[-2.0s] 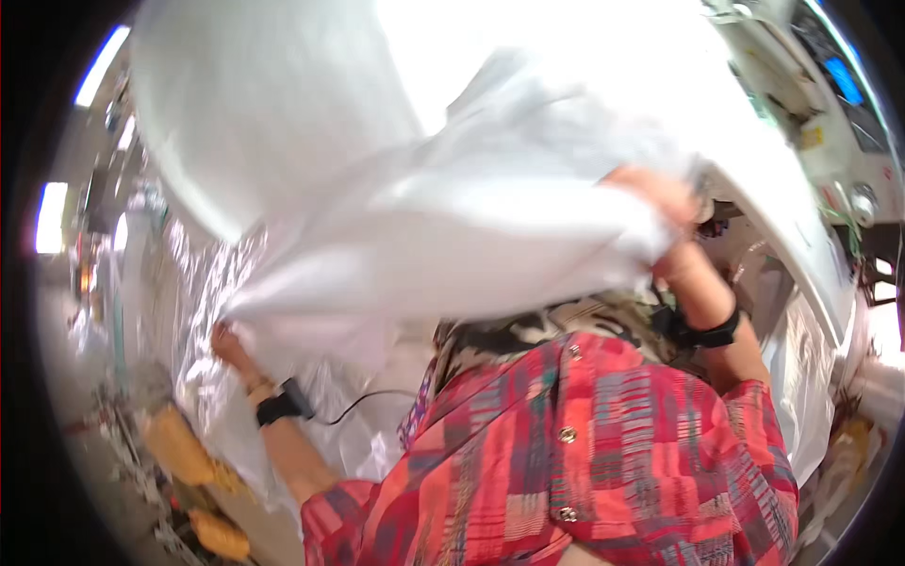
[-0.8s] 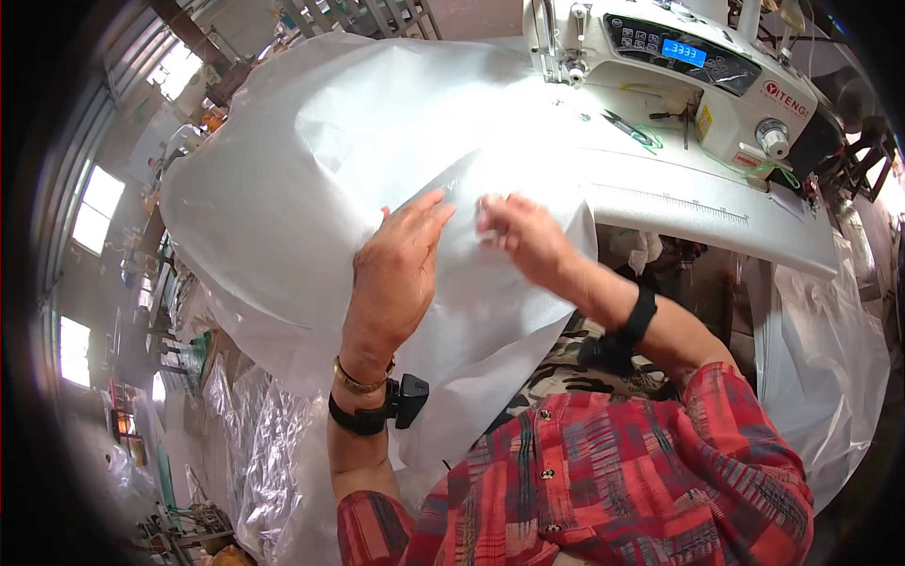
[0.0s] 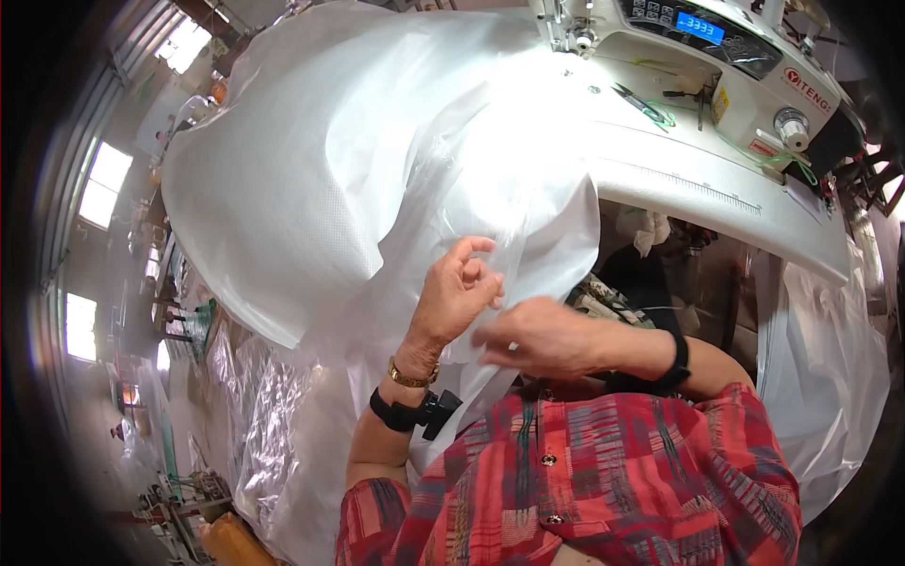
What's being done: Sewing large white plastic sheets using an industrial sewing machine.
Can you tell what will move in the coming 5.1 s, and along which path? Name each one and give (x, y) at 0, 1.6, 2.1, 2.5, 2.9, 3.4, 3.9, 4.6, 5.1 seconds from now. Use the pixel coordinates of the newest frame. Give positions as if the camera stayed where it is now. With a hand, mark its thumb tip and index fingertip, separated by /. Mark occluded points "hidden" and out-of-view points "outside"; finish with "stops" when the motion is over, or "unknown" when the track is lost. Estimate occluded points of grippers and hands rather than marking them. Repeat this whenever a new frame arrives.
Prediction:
large white plastic sheet with clear liner: (389, 226) (364, 251) (374, 221) (385, 256) (385, 246) (379, 186) (369, 169) (395, 201) (382, 192)
left hand: (503, 271)/(494, 250) (466, 275)/(461, 280) (510, 322)/(510, 318) (506, 319)/(500, 318) (505, 326)/(512, 284) (523, 246)/(519, 248) (551, 143)/(546, 149) (559, 350)/(567, 335) (435, 224)/(424, 213)
right hand: (486, 364)/(489, 348) (545, 244)/(541, 227) (483, 301)/(471, 294) (553, 147)/(555, 133) (552, 140)/(557, 113) (549, 153)/(554, 112) (556, 133)/(554, 111) (545, 268)/(548, 259) (552, 173)/(549, 172)

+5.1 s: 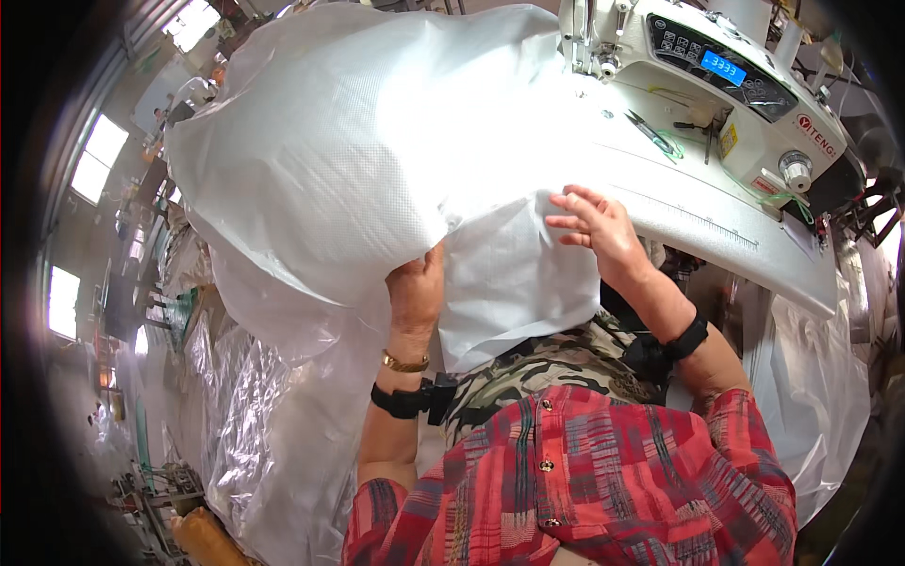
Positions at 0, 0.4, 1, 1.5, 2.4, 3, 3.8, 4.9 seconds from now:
large white plastic sheet with clear liner: (389, 198) (384, 187) (401, 210) (398, 219) (377, 232) (366, 242) (401, 283) (394, 175)
left hand: (440, 237)/(430, 224) (395, 218)/(402, 202) (512, 285)/(497, 259) (521, 292)/(525, 291) (541, 308)/(541, 305) (508, 302)/(498, 302) (527, 335)/(527, 333) (528, 275)/(532, 275)
right hand: (564, 197)/(559, 194) (553, 174)/(537, 176) (503, 376)/(510, 386) (609, 254)/(615, 249) (528, 378)/(551, 383) (524, 259)/(522, 257) (592, 152)/(575, 147) (565, 146)/(578, 137)

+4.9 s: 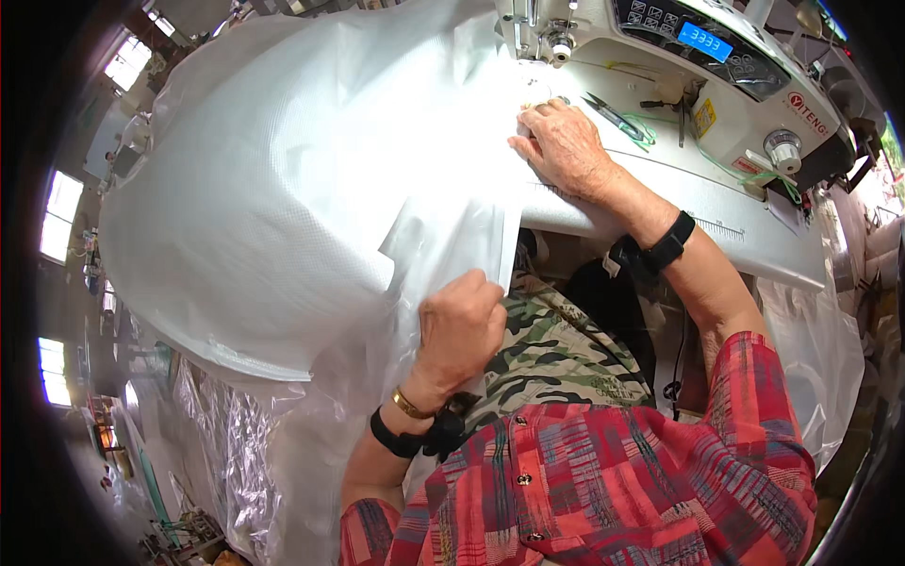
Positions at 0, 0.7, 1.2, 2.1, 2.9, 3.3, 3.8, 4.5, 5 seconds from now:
large white plastic sheet with clear liner: (325, 212) (314, 208) (317, 219) (307, 219) (324, 204) (334, 202) (336, 197) (317, 217) (313, 231)
left hand: (491, 302)/(496, 301) (517, 151)/(516, 154) (475, 324)/(475, 304) (527, 356)/(526, 336) (513, 271)/(512, 266) (523, 282)/(532, 275) (538, 339)/(532, 325) (521, 252)/(523, 244) (556, 318)/(568, 313)
right hand: (517, 142)/(531, 130) (516, 136)/(524, 124) (540, 203)/(560, 189) (495, 265)/(491, 272) (527, 257)/(522, 268) (540, 256)/(533, 281) (533, 264)/(531, 286) (545, 289)/(552, 288) (528, 246)/(536, 272)

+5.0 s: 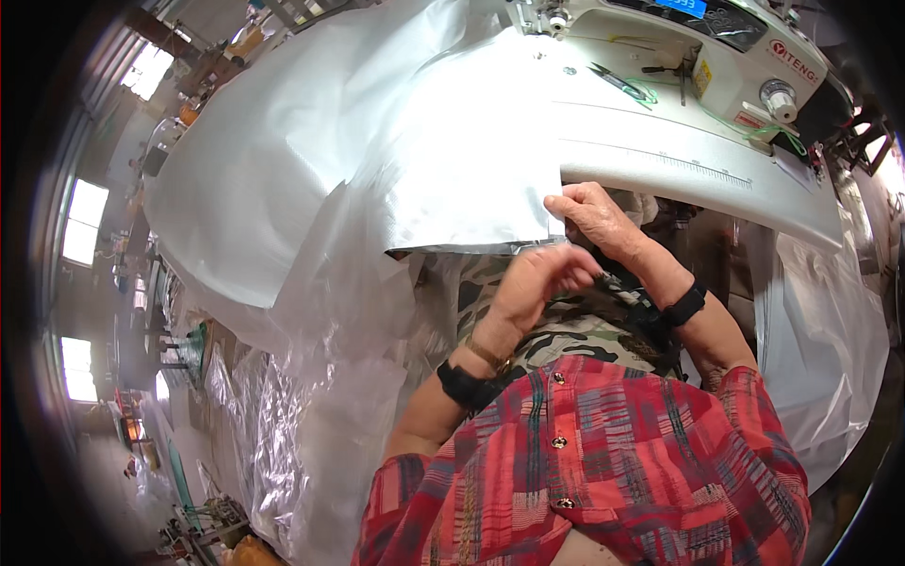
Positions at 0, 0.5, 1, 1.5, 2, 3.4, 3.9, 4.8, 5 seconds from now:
large white plastic sheet with clear liner: (346, 191) (340, 163) (352, 133) (347, 130) (338, 136) (338, 138) (339, 143) (340, 126) (340, 129)
left hand: (574, 266)/(585, 262) (528, 235)/(536, 217) (520, 229)/(526, 227) (509, 144)/(519, 135) (528, 90)/(521, 90) (523, 84)/(518, 85) (526, 84)/(516, 84) (515, 91)/(515, 91) (514, 88)/(513, 88)
right hand: (544, 199)/(553, 226) (533, 198)/(544, 223) (532, 124)/(544, 109) (537, 125)/(536, 106) (533, 96)/(543, 91) (543, 84)/(544, 85) (545, 87)/(548, 85) (551, 96)/(547, 96) (551, 93)/(548, 96)

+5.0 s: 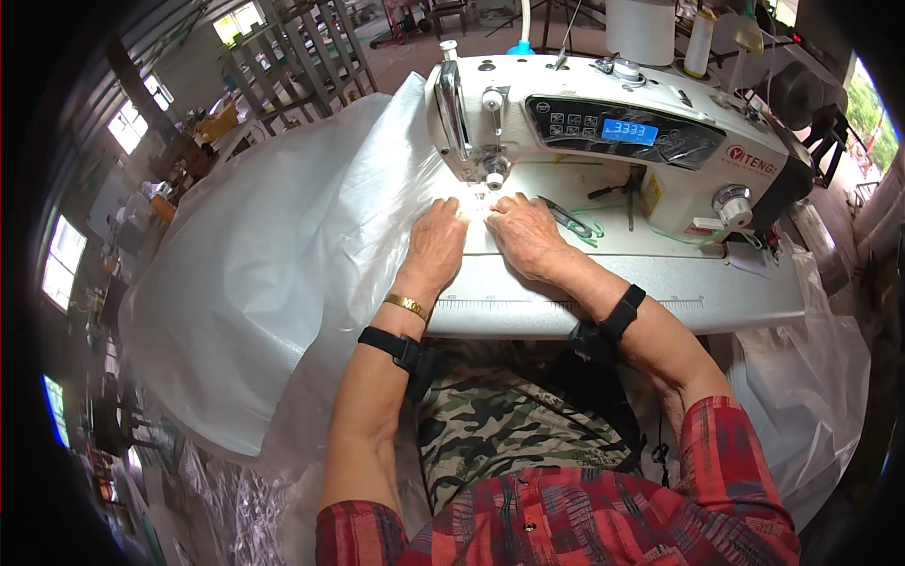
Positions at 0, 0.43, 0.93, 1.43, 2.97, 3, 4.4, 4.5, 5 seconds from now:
large white plastic sheet with clear liner: (297, 276) (299, 279) (296, 272) (297, 279) (318, 322) (319, 321) (327, 382) (329, 385) (318, 404)
left hand: (462, 226)/(461, 225) (462, 224)/(463, 224) (461, 221)/(467, 217) (438, 205)/(451, 195) (350, 255)/(333, 234) (347, 257)/(330, 240) (460, 425)/(449, 418) (465, 424)/(456, 422) (468, 430)/(468, 424)
right hand: (498, 229)/(496, 230) (499, 228)/(501, 228) (502, 227)/(505, 226) (508, 227)/(504, 217) (414, 375)/(419, 359) (414, 377)/(419, 365) (459, 451)/(454, 459) (460, 454)/(459, 459) (485, 457)/(490, 452)

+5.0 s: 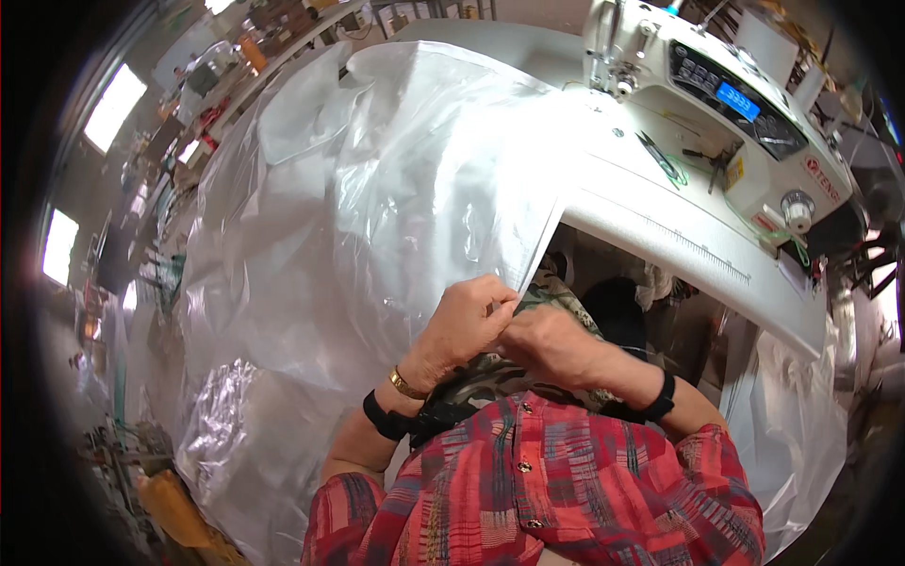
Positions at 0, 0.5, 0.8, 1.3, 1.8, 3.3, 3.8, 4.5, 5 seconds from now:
large white plastic sheet with clear liner: (375, 226) (389, 205) (424, 185) (423, 157) (402, 158) (385, 193) (388, 192) (403, 194) (409, 190)
left hand: (513, 302)/(513, 298) (498, 308)/(509, 279) (530, 304)/(542, 286) (550, 200)/(553, 195) (566, 157)/(560, 135) unknown
right hand: (515, 339)/(521, 337) (570, 174)/(583, 152) (570, 169)/(584, 156) (569, 170)/(580, 147) (583, 165)/(583, 139) (487, 256)/(496, 266) (485, 262)/(492, 283) (553, 283)/(553, 291) (560, 273)/(556, 290)

